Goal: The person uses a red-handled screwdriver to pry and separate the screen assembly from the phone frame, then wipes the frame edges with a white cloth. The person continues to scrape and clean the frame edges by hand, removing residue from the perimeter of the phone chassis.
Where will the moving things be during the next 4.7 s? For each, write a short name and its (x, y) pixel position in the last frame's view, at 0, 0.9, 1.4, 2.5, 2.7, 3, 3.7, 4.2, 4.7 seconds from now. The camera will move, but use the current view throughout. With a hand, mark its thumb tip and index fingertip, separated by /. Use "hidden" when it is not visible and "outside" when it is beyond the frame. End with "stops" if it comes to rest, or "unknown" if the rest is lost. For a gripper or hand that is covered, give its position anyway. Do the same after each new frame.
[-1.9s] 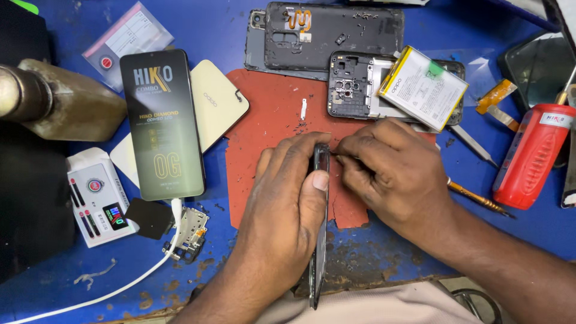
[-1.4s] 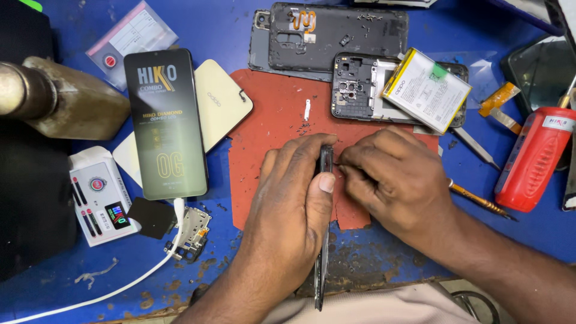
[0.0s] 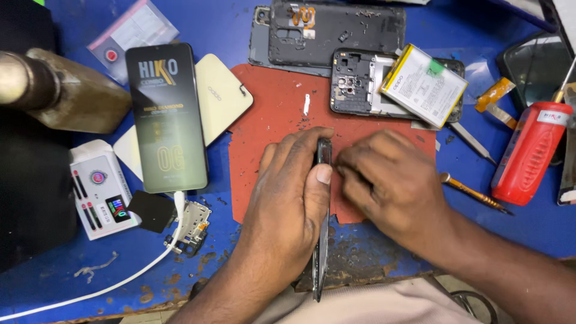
black phone chassis frame: (322, 221) (318, 227) (317, 231) (312, 238) (312, 238) (311, 240) (310, 243) (309, 242) (307, 237)
small metal scraping blade: (335, 166) (330, 199) (329, 213) (322, 252) (322, 251) (321, 269) (318, 286) (328, 173) (322, 162)
left hand: (326, 169)/(325, 132) (321, 172)/(321, 136) (318, 178)/(318, 142) (312, 183)/(313, 147) (311, 183)/(312, 148) (311, 186)/(309, 151) (313, 190)/(311, 154) (309, 189)/(307, 153) (309, 181)/(308, 147)
right hand: (342, 176)/(345, 159) (335, 208)/(338, 191) (335, 219)/(339, 209) (332, 263)/(331, 252) (335, 262)/(334, 250) (333, 276)/(330, 265) (329, 296)/(328, 282) (346, 180)/(342, 171) (337, 167)/(334, 155)

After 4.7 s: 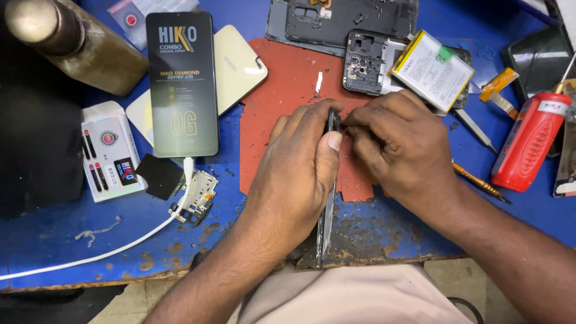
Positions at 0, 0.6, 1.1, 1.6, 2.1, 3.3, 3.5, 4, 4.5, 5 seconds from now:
black phone chassis frame: (329, 191) (330, 194) (331, 199) (332, 200) (332, 200) (362, 210) (401, 189) (386, 154) (375, 139) (373, 176)
small metal scraping blade: (343, 127) (342, 162) hidden hidden hidden hidden (432, 163) (378, 147) (375, 146) (375, 150)
left hand: (335, 135)/(334, 106) (335, 137)/(333, 108) (332, 141)/(333, 113) (334, 143)/(334, 115) (335, 145)/(335, 117) (364, 205)/(337, 121) (406, 254)/(370, 169) (400, 212)/(371, 135) (392, 191)/(358, 107) (401, 239)/(387, 177)
right hand: (356, 132)/(355, 119) (353, 170)/(352, 160) (350, 205)/(350, 195) (350, 227)/(349, 216) (351, 238)/(347, 227) (385, 257)/(375, 255) (446, 168)/(445, 160) (387, 154)/(391, 142) (382, 155)/(385, 139) (383, 161)/(386, 147)

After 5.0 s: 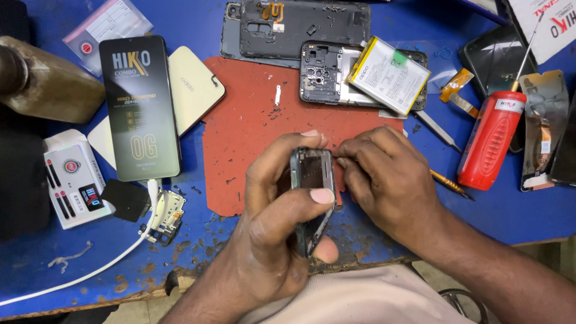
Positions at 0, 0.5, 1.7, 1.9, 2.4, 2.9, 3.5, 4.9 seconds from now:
black phone chassis frame: (313, 191) (315, 199) (311, 202) (300, 180) (299, 170) (305, 195) (305, 207) (298, 179)
small metal scraping blade: (336, 157) hidden hidden (335, 155) (335, 162) (335, 183) (335, 207) (324, 142)
left hand: (345, 251)/(322, 193) (351, 256)/(328, 206) (338, 262)/(316, 210) (321, 236)/(288, 166) (319, 224)/(290, 145) (328, 254)/(304, 195) (330, 262)/(304, 213) (325, 221)/(279, 185)
right hand: (346, 167)/(346, 154) (348, 186)/(346, 174) (354, 191)/(355, 181) (349, 161)/(348, 148) (342, 172)/(341, 155) (345, 190)/(343, 178) (346, 215)/(343, 202) (332, 148)/(332, 136)

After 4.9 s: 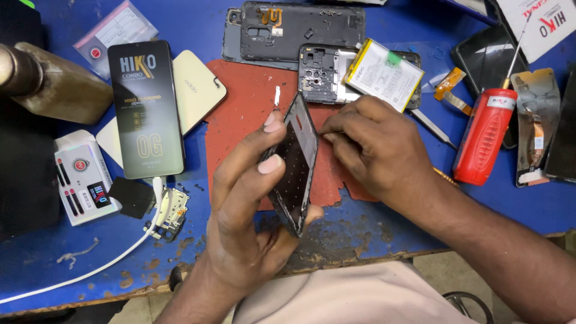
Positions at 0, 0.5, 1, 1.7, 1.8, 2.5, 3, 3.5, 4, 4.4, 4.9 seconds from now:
black phone chassis frame: (293, 165) (286, 158) (277, 153) (303, 166) (306, 174) (311, 186) stops
small metal scraping blade: (320, 134) (318, 133) (318, 132) (318, 141) (318, 142) (318, 142) (317, 144) (316, 145) (315, 156) (315, 145) (318, 154)
left hand: (321, 208)/(273, 167) (316, 203)/(261, 146) (306, 195)/(241, 134) (321, 230)/(299, 238) (321, 232)/(309, 250) (325, 251)/(314, 259) (323, 254)/(308, 263) (324, 256)/(309, 265) (323, 256)/(307, 266) (319, 252)/(304, 266) (318, 256)/(304, 265)
right hand: (329, 140)/(328, 128) (326, 139)/(325, 125) (324, 139)/(325, 125) (326, 147)/(324, 134) (327, 149)/(325, 137) (327, 148)/(327, 135) (328, 149)/(325, 139) (327, 151)/(325, 139) (324, 161)/(323, 151) (327, 151)/(323, 138) (330, 158)/(327, 150)

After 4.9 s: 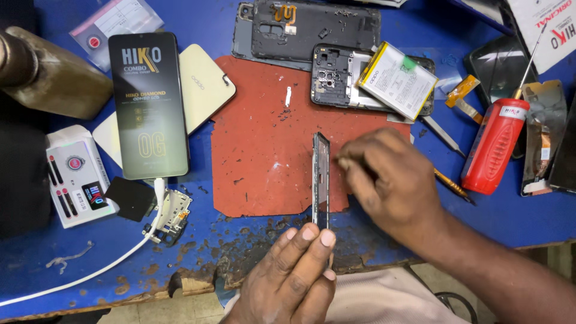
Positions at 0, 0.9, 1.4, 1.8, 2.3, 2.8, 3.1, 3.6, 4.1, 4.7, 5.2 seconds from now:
black phone chassis frame: (321, 193) (321, 194) (322, 196) (322, 195) (323, 193) (326, 169) (327, 167) (328, 168) (328, 173) stops
small metal scraping blade: (335, 159) (331, 154) (333, 198) (335, 158) (333, 219) (343, 138) (339, 131) (336, 160) (336, 216) (337, 207) (336, 217)
left hand: (331, 265)/(316, 275) (333, 262)/(319, 274) (335, 266)/(323, 275) (333, 264)/(326, 270) (333, 264)/(330, 269) (326, 242)/(330, 232) (332, 241)/(328, 222) (332, 237)/(329, 213) stops
right hand: (347, 164)/(345, 156) (342, 160)/(341, 148) (345, 205)/(341, 192) (346, 161)/(346, 151) (342, 222)/(342, 210) (358, 141)/(354, 131) (349, 137)/(348, 125) (344, 167)/(345, 155) (346, 223)/(344, 207) (346, 213)/(345, 200) (348, 226)/(346, 213)

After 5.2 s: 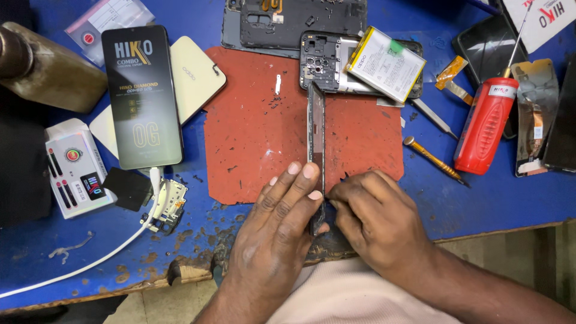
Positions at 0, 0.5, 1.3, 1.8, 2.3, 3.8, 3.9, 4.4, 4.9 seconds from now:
black phone chassis frame: (316, 155) (317, 155) (318, 152) (315, 154) (315, 154) (332, 205) (327, 210) (436, 186) (311, 200)
small metal scraping blade: (328, 199) (327, 221) hidden hidden hidden hidden hidden hidden hidden
left hand: (324, 220)/(314, 193) (309, 215)/(312, 195) (322, 215)/(313, 192) (324, 219)/(310, 191) (312, 217)/(308, 192) (351, 270)/(262, 159) (358, 279)/(271, 164) (449, 283)/(485, 257) (271, 270)/(232, 228)
right hand: (340, 208)/(337, 194) (337, 228)/(334, 213) (336, 198)/(333, 184) (338, 203)/(334, 190) (338, 227)/(335, 214) (391, 216)/(396, 182) (380, 221)/(388, 193) (470, 195)/(526, 145) (357, 162)/(343, 131)

